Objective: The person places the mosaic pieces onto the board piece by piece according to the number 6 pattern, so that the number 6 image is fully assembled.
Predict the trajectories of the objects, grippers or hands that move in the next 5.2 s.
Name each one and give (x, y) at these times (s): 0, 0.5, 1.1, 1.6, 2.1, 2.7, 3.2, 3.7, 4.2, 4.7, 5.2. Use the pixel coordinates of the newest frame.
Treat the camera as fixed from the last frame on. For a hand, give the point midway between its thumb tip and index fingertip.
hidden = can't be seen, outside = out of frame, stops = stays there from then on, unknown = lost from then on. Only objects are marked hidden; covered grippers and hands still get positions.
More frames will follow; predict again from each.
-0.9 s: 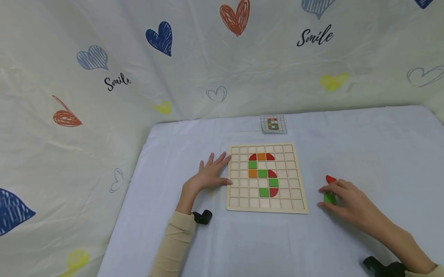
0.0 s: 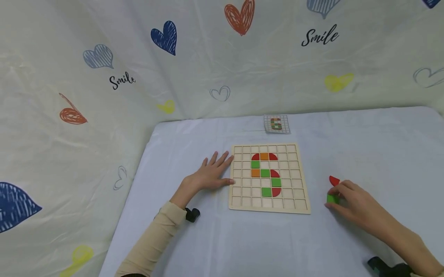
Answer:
red quarter-circle mosaic tile: (334, 181) (334, 181) (334, 181) (334, 180) (328, 178) (304, 183) (284, 183) (270, 186) (262, 189) (258, 191) (256, 192)
right hand: (335, 204) (335, 204) (339, 193) (344, 185) (335, 179) (304, 181) (287, 182) (271, 185) (263, 187) (260, 188) (258, 190)

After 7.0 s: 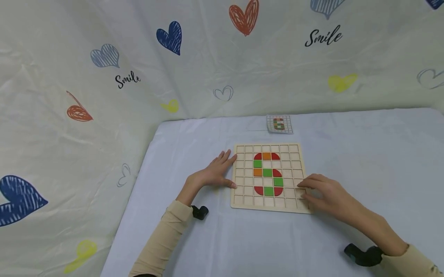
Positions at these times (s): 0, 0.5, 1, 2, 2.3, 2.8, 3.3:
green square mosaic tile: (333, 200) (333, 200) (333, 198) (324, 193) (312, 189) (292, 184) (274, 182)
right hand: (306, 194) (338, 199) (337, 201) (331, 195) (321, 191) (300, 185) (283, 183)

